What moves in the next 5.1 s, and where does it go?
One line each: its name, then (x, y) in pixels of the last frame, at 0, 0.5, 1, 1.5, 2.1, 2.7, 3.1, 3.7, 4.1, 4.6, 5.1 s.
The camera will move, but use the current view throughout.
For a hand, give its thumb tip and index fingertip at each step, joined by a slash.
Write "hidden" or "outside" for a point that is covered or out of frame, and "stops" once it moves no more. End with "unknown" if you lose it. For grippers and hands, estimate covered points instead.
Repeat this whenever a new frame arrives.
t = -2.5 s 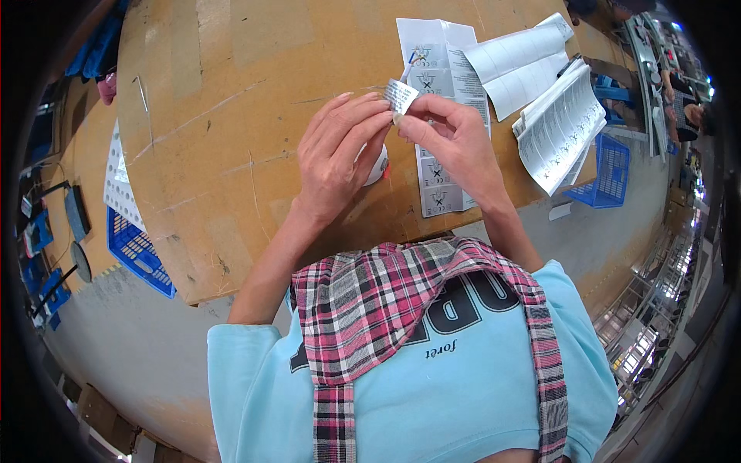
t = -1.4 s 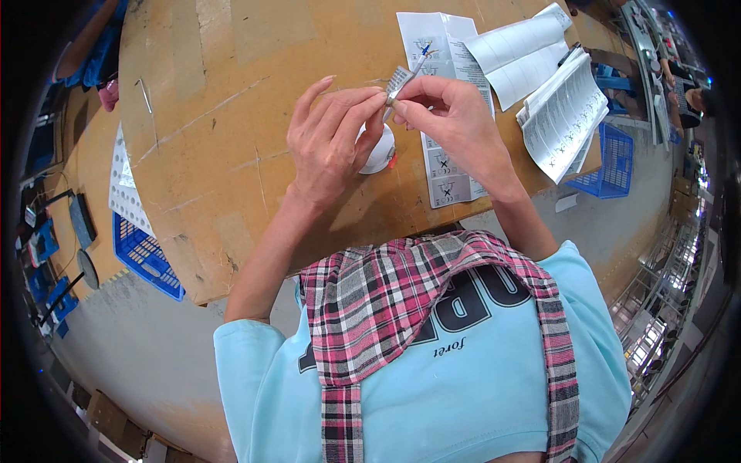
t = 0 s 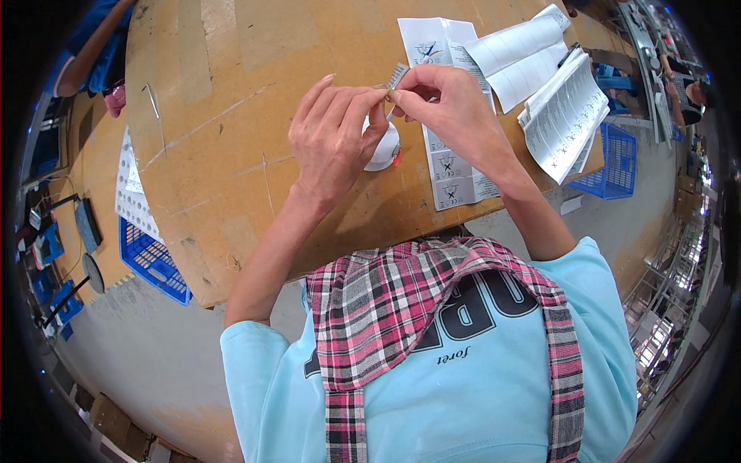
silver printed adhesive label: (396, 80) (395, 80) (393, 83) (397, 84) (399, 79) (402, 89) (409, 86) (416, 88) (405, 96) (416, 90) (400, 102)
left hand: (371, 101)/(378, 95) (376, 101)/(376, 95) (371, 104)/(367, 95) (386, 107)/(379, 95) (386, 103)/(381, 96) (379, 98)/(376, 93) (396, 104)/(394, 83) (402, 102)/(397, 96) (388, 95)/(384, 98) (405, 106)/(406, 93) (386, 88)/(394, 91)
right hand: (402, 95)/(402, 99) (402, 98)/(399, 98) (406, 105)/(403, 102) (404, 109)/(403, 104) (406, 98)/(403, 99) (414, 108)/(414, 102) (415, 107)/(412, 105) (413, 104)/(419, 111) (409, 111)/(420, 110) (415, 105)/(416, 107) (414, 116)/(415, 117)

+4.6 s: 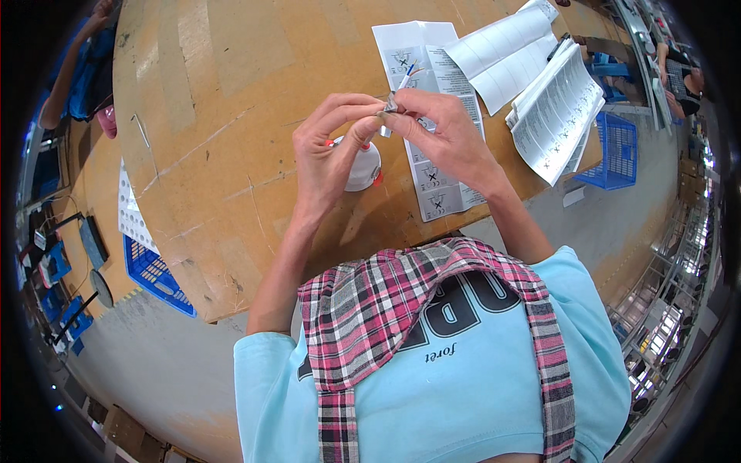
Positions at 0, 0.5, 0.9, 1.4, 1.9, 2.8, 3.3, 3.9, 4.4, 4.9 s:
silver printed adhesive label: (391, 104) (376, 118) (376, 116) (375, 117) (389, 101) (367, 90) (363, 89) (365, 89) (365, 88) (363, 82)
round white downlight with cable and red clips: (360, 164) (360, 164) (360, 164) (360, 164) (360, 164) (366, 153) (368, 153) (369, 154) (369, 147) (369, 147)
left hand: (381, 122)/(381, 108) (360, 105)/(370, 106) (344, 92)/(360, 94) (333, 78)/(350, 81) (333, 78)/(355, 83) (335, 88)/(351, 85) (335, 90)/(346, 81) (335, 90)/(348, 82) (345, 88)/(354, 79) (339, 83)/(351, 83)
right hand: (391, 120)/(393, 121) (390, 132)/(393, 132) (398, 143)/(399, 142) (404, 166)/(410, 161) (408, 88)/(389, 64) (386, 75)/(384, 75) (385, 75)/(385, 76) (385, 76)/(384, 70) (378, 73)/(376, 70) (376, 67)/(377, 67)

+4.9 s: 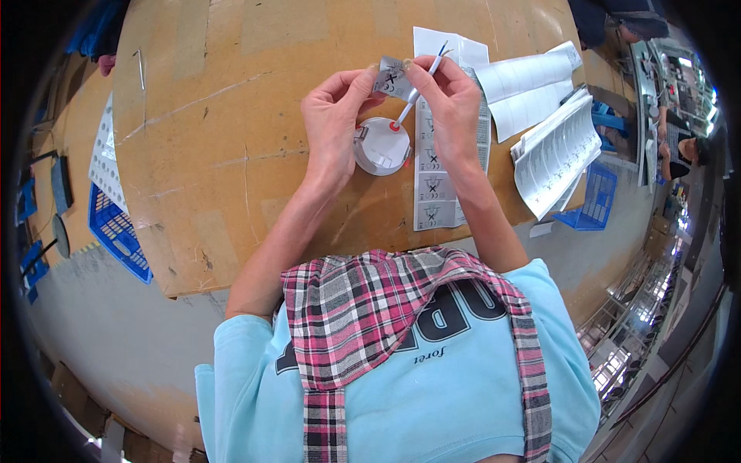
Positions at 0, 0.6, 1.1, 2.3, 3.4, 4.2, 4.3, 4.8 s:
silver printed adhesive label: (393, 79) (386, 76) (403, 79) (413, 79) (423, 90) (412, 113) (416, 99) (418, 99)
left hand: (368, 73)/(379, 76) (359, 70)/(371, 75) (382, 83)/(379, 78) (399, 95)/(392, 87) (406, 95)/(405, 91) (369, 64)/(375, 67) stops
right hand: (411, 68)/(410, 67) (405, 68)/(406, 66) (412, 90)/(414, 90) (419, 97)/(421, 93) (410, 105)/(419, 104) (439, 154)/(444, 155) (463, 145)/(453, 151) (437, 86)/(425, 62)

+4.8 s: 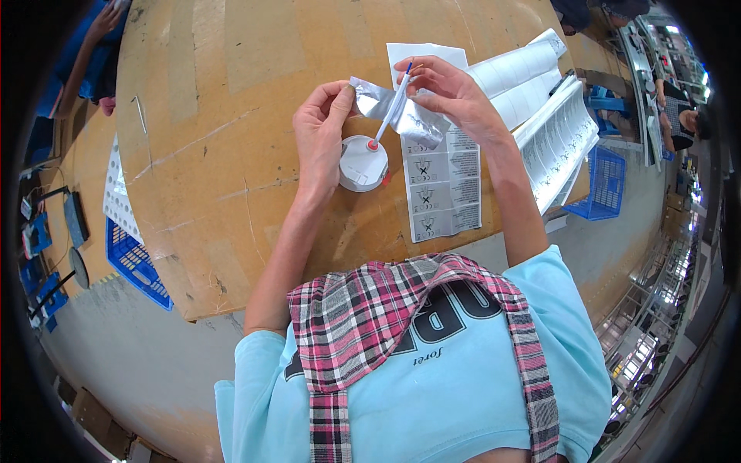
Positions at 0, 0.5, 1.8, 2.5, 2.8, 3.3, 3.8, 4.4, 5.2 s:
silver printed adhesive label: (399, 113) (405, 119) (374, 101) (369, 100) (369, 100) (368, 99) (367, 99) (367, 95) (373, 92)
left hand: (348, 86)/(359, 87) (355, 89)/(364, 92) (349, 92)/(360, 90) (346, 92)/(354, 90) (345, 93)/(351, 90) (343, 92)/(350, 89) (342, 93)/(349, 89) (340, 88)/(344, 83) (331, 85)/(354, 92)
right hand: (416, 98)/(401, 75) (410, 116)/(390, 90) (396, 94)/(392, 92) (392, 94)/(389, 91) (391, 94)/(388, 90) (389, 92)/(388, 88) (388, 91)/(389, 74) (388, 90)/(383, 82) (396, 85)/(388, 79)

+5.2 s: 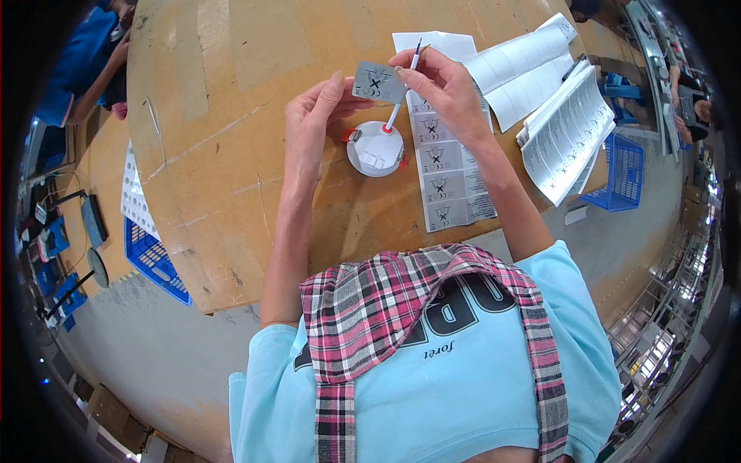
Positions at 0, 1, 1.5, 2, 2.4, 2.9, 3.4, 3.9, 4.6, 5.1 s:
silver printed adhesive label: (379, 82) (383, 81) (392, 83) (411, 87) (410, 97) (420, 95) (393, 103) (406, 99) (392, 113) (401, 109)
left hand: (336, 78)/(360, 83) (352, 95)/(365, 90) (369, 106)/(370, 92) (395, 114)/(394, 102) (392, 107)/(390, 99) (394, 103)/(393, 99) (343, 81)/(349, 82) (359, 85)/(366, 89) (295, 99)/(304, 67) (367, 115)/(362, 102)
right hand: (402, 74)/(394, 69) (411, 73)/(400, 70) (448, 79)/(451, 74) (420, 110)/(420, 101) (417, 119)/(416, 113) (416, 112)/(418, 112) (427, 138)/(430, 137) (443, 84)/(425, 63) (389, 103)/(385, 93) (426, 101)/(427, 93)

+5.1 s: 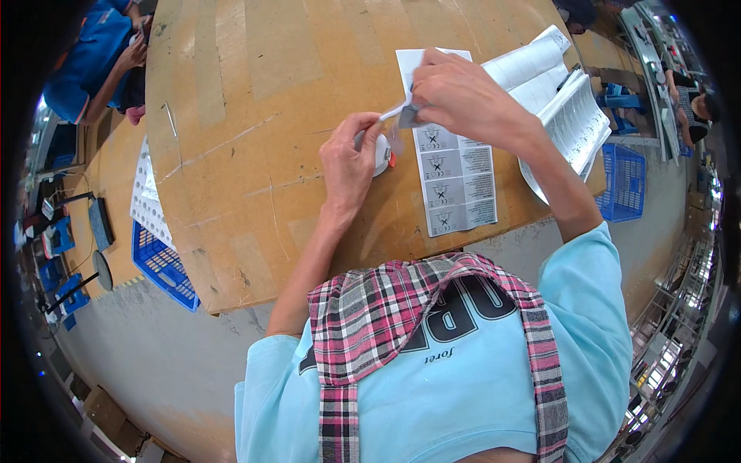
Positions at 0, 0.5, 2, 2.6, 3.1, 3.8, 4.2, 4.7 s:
silver printed adhesive label: (404, 119) (422, 133) (396, 89) (393, 88) (393, 90) (393, 89) (392, 92) (408, 80)
round white downlight with cable and red clips: (375, 153) (393, 144) (393, 144) (393, 144) (393, 144) (393, 144) (393, 144) (379, 137)
left hand: (373, 126)/(369, 113) (364, 134)/(336, 94) (372, 88)/(374, 85) (373, 85)/(373, 82) (373, 87)/(374, 85) (381, 90)/(385, 89) (386, 89)/(392, 90) (397, 147)/(383, 117)
right hand: (426, 111)/(428, 104) (428, 139)/(431, 130) (415, 86)/(410, 74) (414, 83)/(409, 70) (415, 85)/(410, 72) (416, 72)/(411, 70) (396, 83)/(402, 79) (412, 66)/(420, 70)

